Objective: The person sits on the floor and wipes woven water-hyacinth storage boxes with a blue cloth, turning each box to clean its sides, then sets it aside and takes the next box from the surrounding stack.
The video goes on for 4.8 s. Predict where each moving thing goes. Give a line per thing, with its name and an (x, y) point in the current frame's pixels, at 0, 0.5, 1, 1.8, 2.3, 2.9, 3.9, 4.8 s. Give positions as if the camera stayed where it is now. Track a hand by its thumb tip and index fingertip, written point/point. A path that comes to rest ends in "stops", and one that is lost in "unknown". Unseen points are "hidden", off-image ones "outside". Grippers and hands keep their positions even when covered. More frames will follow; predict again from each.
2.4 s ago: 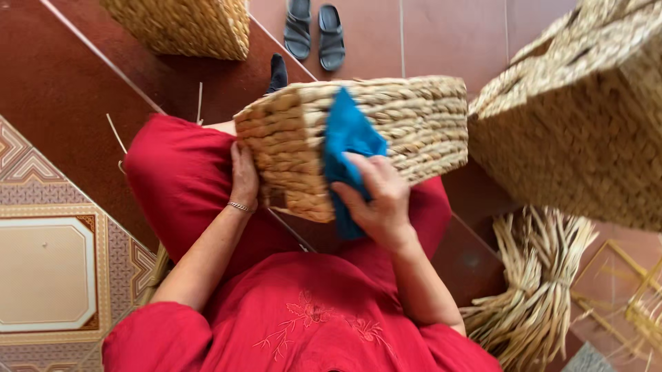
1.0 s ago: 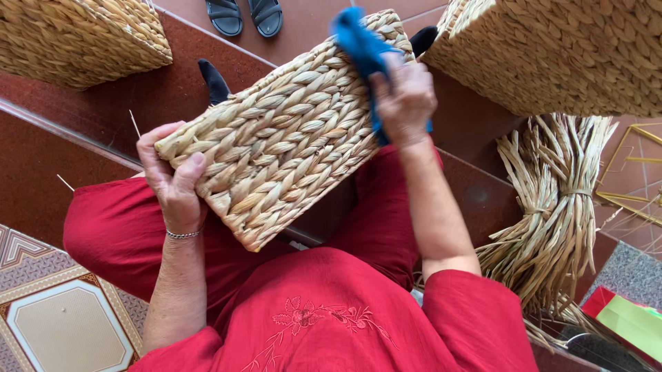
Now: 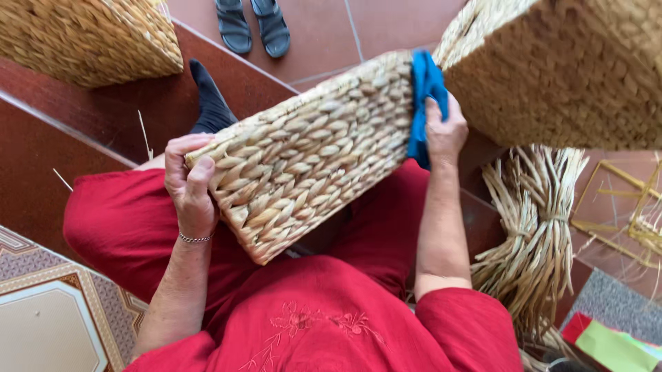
woven water-hyacinth box: (305, 153) (259, 116) (259, 118) (251, 134) (251, 137) (269, 134) (241, 126) (246, 90)
blue cloth: (426, 103) (381, 149) (368, 131) (322, 116) (295, 110) (139, 123) (242, 138) (321, 94)
small tied bundle of thin straw strips: (127, 322) (127, 322) (127, 322) (127, 322) (127, 322) (127, 322) (127, 322) (160, 279)
left hand: (206, 159)/(205, 145) (269, 124)/(266, 115) (283, 184)/(276, 188) (202, 181)/(159, 141) (193, 185)/(159, 148) (196, 180)/(173, 148) (189, 147)/(176, 117) (162, 242)/(156, 249)
right hand: (433, 94)/(447, 84) (400, 111)/(382, 117) (367, 146)/(377, 109) (315, 132)/(320, 116) (308, 125)/(311, 107) (180, 165)/(168, 132) (275, 169)/(265, 145) (327, 98)/(325, 81)

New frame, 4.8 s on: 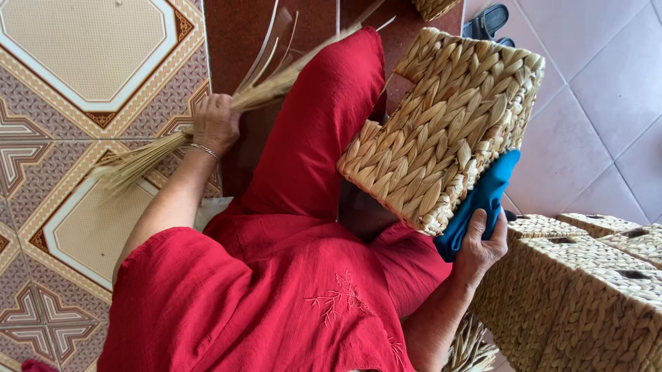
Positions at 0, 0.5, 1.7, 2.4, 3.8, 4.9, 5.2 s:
woven water-hyacinth box: (445, 129) (420, 128) (415, 166) (409, 153) (424, 168) (409, 150) (410, 162)
blue cloth: (479, 202) (480, 192) (444, 199) (459, 202) (466, 183) (427, 213) (438, 215)
small tied bundle of thin straw strips: (202, 122) (130, 42) hidden hidden hidden hidden hidden
left hand: (241, 104)/(230, 102) (151, 76)/(110, 48) (418, 188)/(435, 138) (406, 157)/(412, 107) (418, 178)/(435, 127) (385, 151)/(390, 115) (406, 176)/(415, 125)
right hand: (481, 211)/(491, 200) (473, 201)/(489, 194) (443, 208)/(460, 197) (426, 216)/(458, 205) (428, 212)/(464, 198) (364, 259)/(418, 241) (419, 232)/(446, 224)

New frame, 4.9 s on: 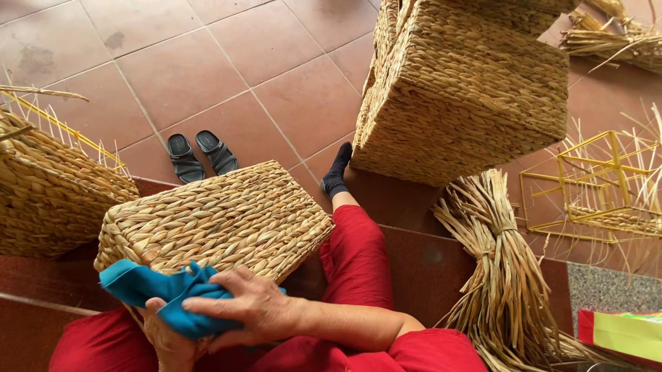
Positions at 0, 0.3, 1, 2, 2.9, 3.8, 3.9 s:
woven water-hyacinth box: (215, 243) (211, 252) (211, 247) (202, 239) stops
blue cloth: (171, 295) (267, 232) (190, 279) (290, 195) (257, 177) (241, 224) (244, 231)
left hand: (158, 295)/(148, 275) (162, 293)/(141, 266) (147, 298)/(141, 266) (229, 236)/(190, 208) (261, 203)/(227, 174) (207, 250)/(175, 217) (214, 276)/(187, 245)
right hand: (214, 353)/(191, 308) (282, 249)/(276, 225) (218, 322)/(204, 294) (305, 178)/(290, 173) (277, 179)/(264, 170) (313, 199)/(300, 192) (316, 199)/(302, 194)

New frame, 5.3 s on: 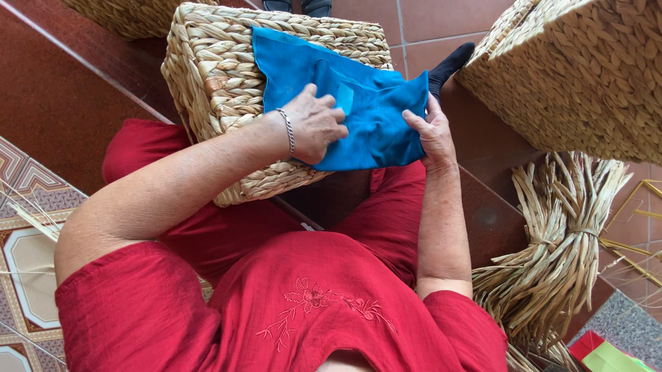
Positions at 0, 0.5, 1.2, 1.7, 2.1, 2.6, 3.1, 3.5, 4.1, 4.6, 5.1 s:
woven water-hyacinth box: (274, 98) (278, 98) (284, 94) (276, 91) (279, 90) (280, 90) (275, 84) (267, 81) (272, 82) (269, 85) (287, 101)
blue cloth: (341, 103) (346, 108) (314, 89) (347, 95) (334, 91) (331, 80) (412, 96) (404, 110) (283, 87) (401, 110) (306, 129)
left hand: (320, 146)/(330, 140) (302, 135)/(273, 110) (308, 130)/(294, 114) (319, 176)/(313, 152) (309, 165)/(311, 141) (250, 116)/(222, 82) (250, 111)/(224, 75) (247, 106)/(219, 66) (224, 90)/(220, 60) (227, 97)/(218, 67) (223, 134)/(219, 104)
right hand: (404, 115)/(411, 87) (417, 118)/(418, 96) (350, 99)/(338, 88) (373, 96)/(379, 79) (339, 113)/(335, 98) (325, 106)/(332, 70) (400, 84)/(411, 70) (397, 104)/(408, 88) (293, 115)/(287, 91) (390, 100)/(413, 81) (317, 170)/(317, 142)

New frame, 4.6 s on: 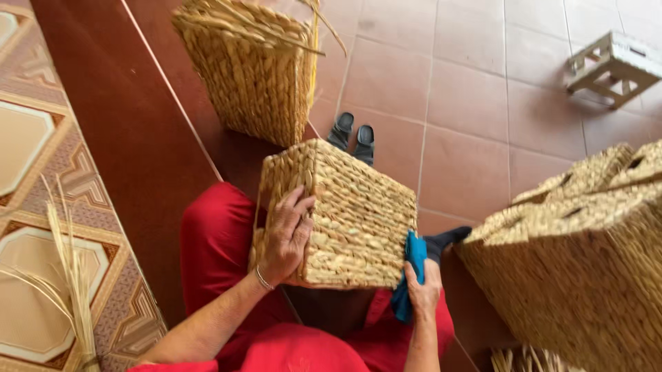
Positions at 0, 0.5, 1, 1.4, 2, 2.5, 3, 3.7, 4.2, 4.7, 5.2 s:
woven water-hyacinth box: (333, 217) (345, 232) (340, 237) (344, 234) (343, 231) (347, 229) (334, 224) (341, 221) (342, 217) (342, 213) (347, 213)
blue cloth: (412, 269) (348, 259) (411, 269) (334, 210) (409, 240) (348, 246) (417, 270) (363, 246) (410, 276) (338, 235) (425, 279)
left hand: (308, 216)/(313, 196) (292, 240)/(298, 218) (287, 246)/(291, 223) (282, 239)/(278, 209) (289, 237)/(284, 207) (297, 226)/(292, 199) (272, 220)/(260, 204) (279, 218)/(261, 198) (309, 209)/(277, 173) (313, 211)/(280, 176) (332, 213)/(304, 171)
right hand: (406, 258)/(426, 250) (343, 295)/(354, 273) (412, 269)/(423, 258) (316, 237)/(328, 213) (406, 232)/(420, 227) (340, 272)/(352, 251) (412, 263)/(422, 258) (357, 264)/(368, 248) (413, 264)/(421, 262) (335, 259)/(346, 237) (430, 255)/(430, 259)

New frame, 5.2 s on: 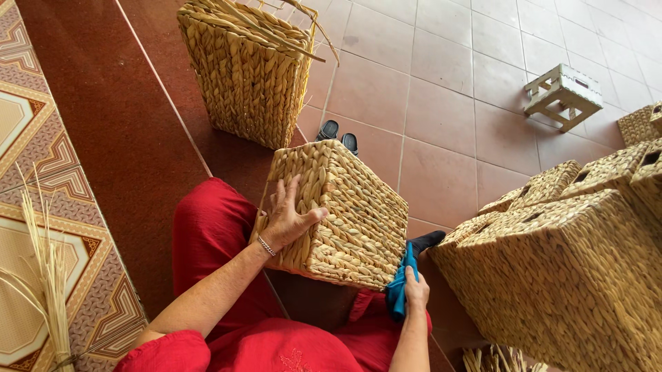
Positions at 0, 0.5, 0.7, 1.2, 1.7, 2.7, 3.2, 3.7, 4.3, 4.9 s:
woven water-hyacinth box: (333, 217) (354, 209) (373, 209) (367, 221) (371, 224) (375, 226) (372, 229) (378, 230) stops
blue cloth: (402, 281) (408, 287) (408, 289) (427, 285) (409, 227) (351, 220) (441, 233) (350, 224) stops
left hand: (322, 214)/(295, 175) (322, 237)/(317, 170) (314, 245)/(328, 178) (315, 263)/(316, 212) (356, 253)/(356, 210) (344, 266)/(336, 222) (346, 270)/(340, 227) (341, 268)/(334, 226) (340, 273)/(334, 231) (337, 274)/(334, 231)
right hand: (408, 258)/(408, 262) (425, 261)/(407, 255) (431, 264)/(412, 254) (449, 274)/(436, 262) (408, 228)/(423, 212) (343, 240)/(353, 222) (434, 230)/(445, 228) (340, 245)/(352, 226) (340, 250)/(353, 231) (338, 251)/(352, 232)

